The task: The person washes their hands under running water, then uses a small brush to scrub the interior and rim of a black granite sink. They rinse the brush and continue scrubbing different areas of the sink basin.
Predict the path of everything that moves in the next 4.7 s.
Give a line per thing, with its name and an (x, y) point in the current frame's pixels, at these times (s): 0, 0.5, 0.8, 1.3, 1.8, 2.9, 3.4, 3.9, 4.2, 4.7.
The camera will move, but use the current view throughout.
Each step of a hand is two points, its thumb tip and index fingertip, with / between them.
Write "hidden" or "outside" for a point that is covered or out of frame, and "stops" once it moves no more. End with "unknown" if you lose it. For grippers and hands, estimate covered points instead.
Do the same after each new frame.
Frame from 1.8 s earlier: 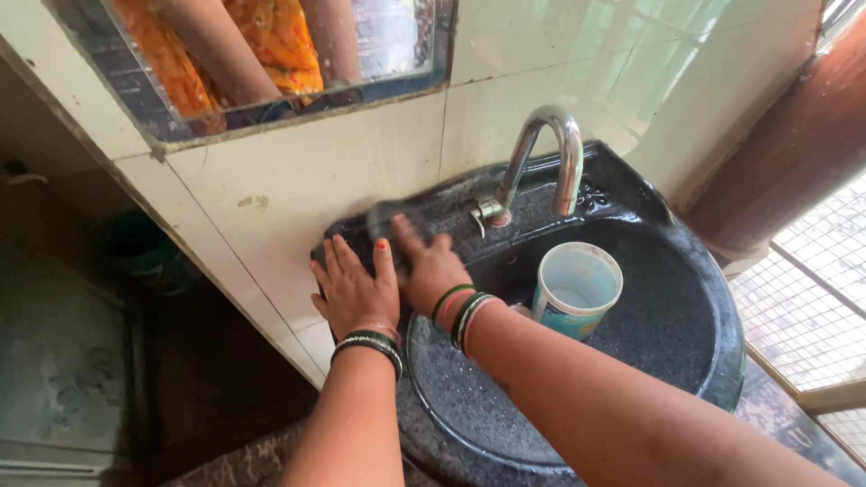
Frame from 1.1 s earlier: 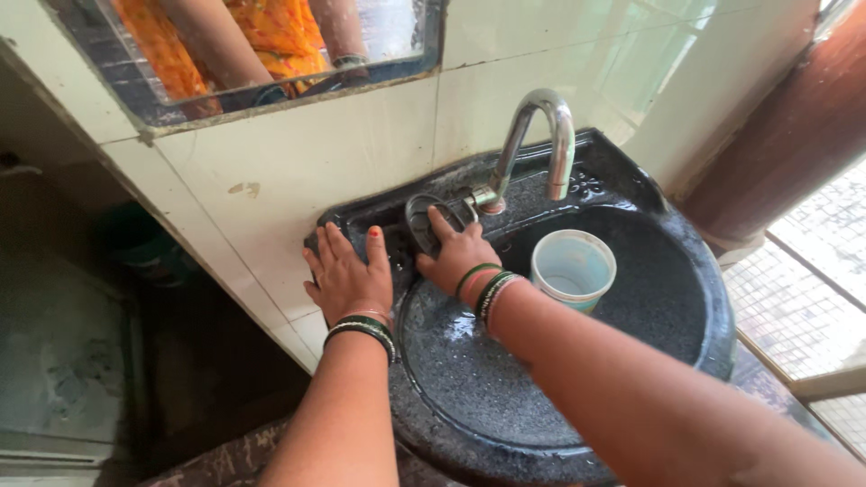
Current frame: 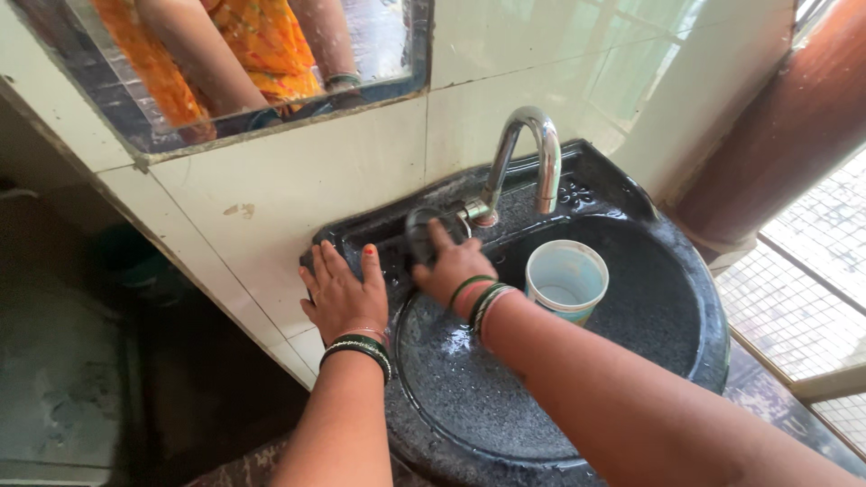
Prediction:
dark oval scrub brush with orange bristles: (434, 239) (429, 247) (413, 259) (407, 256) (387, 269) (411, 245) (405, 284) (420, 337) (410, 315) (406, 300)
left hand: (371, 247)/(321, 242) (372, 249)/(320, 243) (373, 251)/(320, 243) (370, 253)/(320, 244) (368, 255)/(317, 244) (367, 250)/(317, 241) (360, 252)/(315, 244) (358, 297)/(324, 278) (358, 302)/(322, 290) (361, 302)/(322, 292)
right hand: (418, 271)/(440, 217) (420, 289)/(432, 228) (405, 305)/(412, 240) (400, 295)/(410, 234) (391, 316)/(389, 250) (404, 283)/(412, 221) (401, 329)/(397, 263) (414, 387)/(421, 312) (399, 362)/(415, 293) (393, 345)/(410, 276)

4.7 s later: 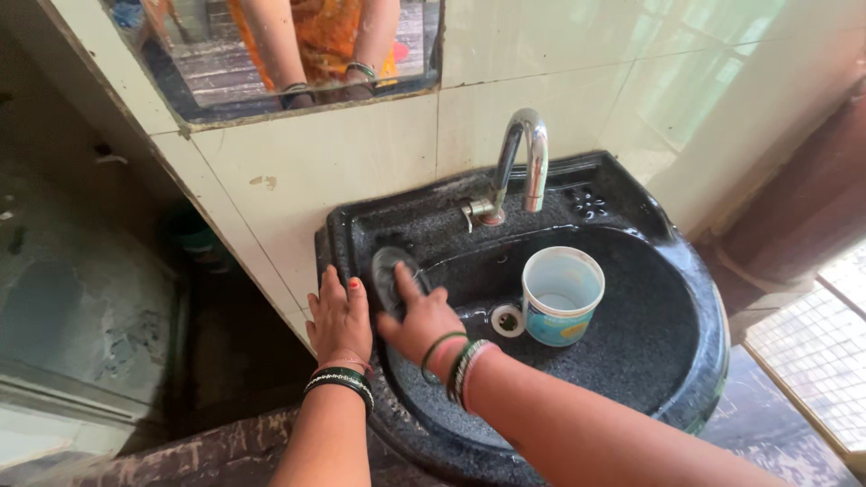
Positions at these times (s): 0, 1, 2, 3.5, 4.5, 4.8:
dark oval scrub brush with orange bristles: (398, 281) (397, 295) (398, 285) (401, 356) (417, 370) (410, 369)
left hand: (358, 278)/(329, 267) (367, 280)/(335, 268) (364, 285)/(333, 276) (371, 290)/(329, 281) (376, 297)/(326, 285) (372, 297)/(329, 286)
right hand: (379, 320)/(406, 261) (374, 334)/(409, 276) (366, 311)/(414, 266) (387, 403)/(411, 331) (394, 383)/(416, 383) (391, 382)/(419, 355)

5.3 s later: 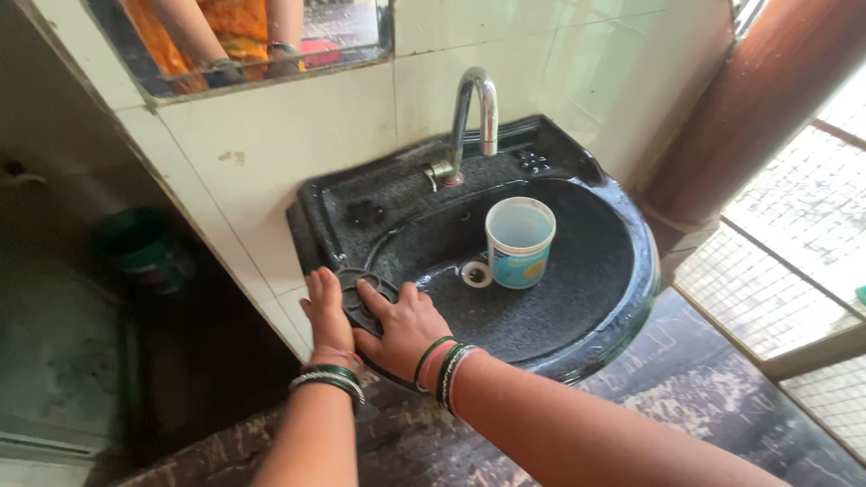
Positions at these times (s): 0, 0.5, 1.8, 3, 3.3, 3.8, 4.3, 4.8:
dark oval scrub brush with orange bristles: (367, 299) (374, 303) (374, 350) (356, 302) (374, 307) (480, 335) (501, 329) (540, 304)
left hand: (323, 271)/(314, 269) (335, 282)/(316, 282) (294, 299)/(319, 292) (302, 279)/(314, 288) (325, 280)/(307, 289) (364, 286)/(304, 297) (421, 313)/(369, 286) (427, 319)/(382, 287)
right hand: (355, 337)/(362, 279) (359, 339)/(374, 282) (384, 403)/(369, 331) (351, 341)/(351, 280) (368, 345)/(368, 287) (464, 357)/(475, 342) (484, 347)/(511, 343) (533, 326)/(548, 322)

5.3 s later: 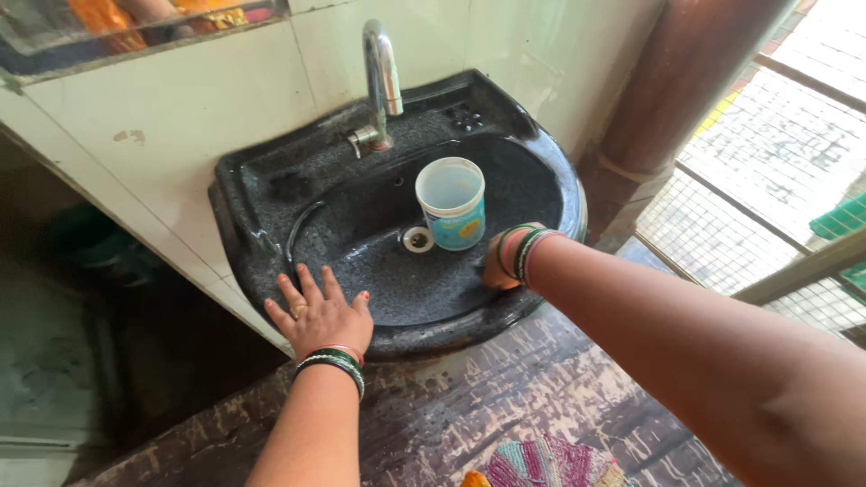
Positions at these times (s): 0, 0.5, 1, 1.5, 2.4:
dark oval scrub brush with orange bristles: (490, 266) (479, 272) (468, 278) (466, 270) (505, 253)
left hand: (361, 295)/(320, 267) (357, 300)/(321, 273) (362, 298)/(319, 275) (374, 295)/(329, 277) (375, 296)/(335, 283)
right hand: (485, 294)/(502, 287) (468, 290)/(494, 280) (460, 295)/(472, 270) (466, 304)/(469, 255) (500, 296)/(503, 242)

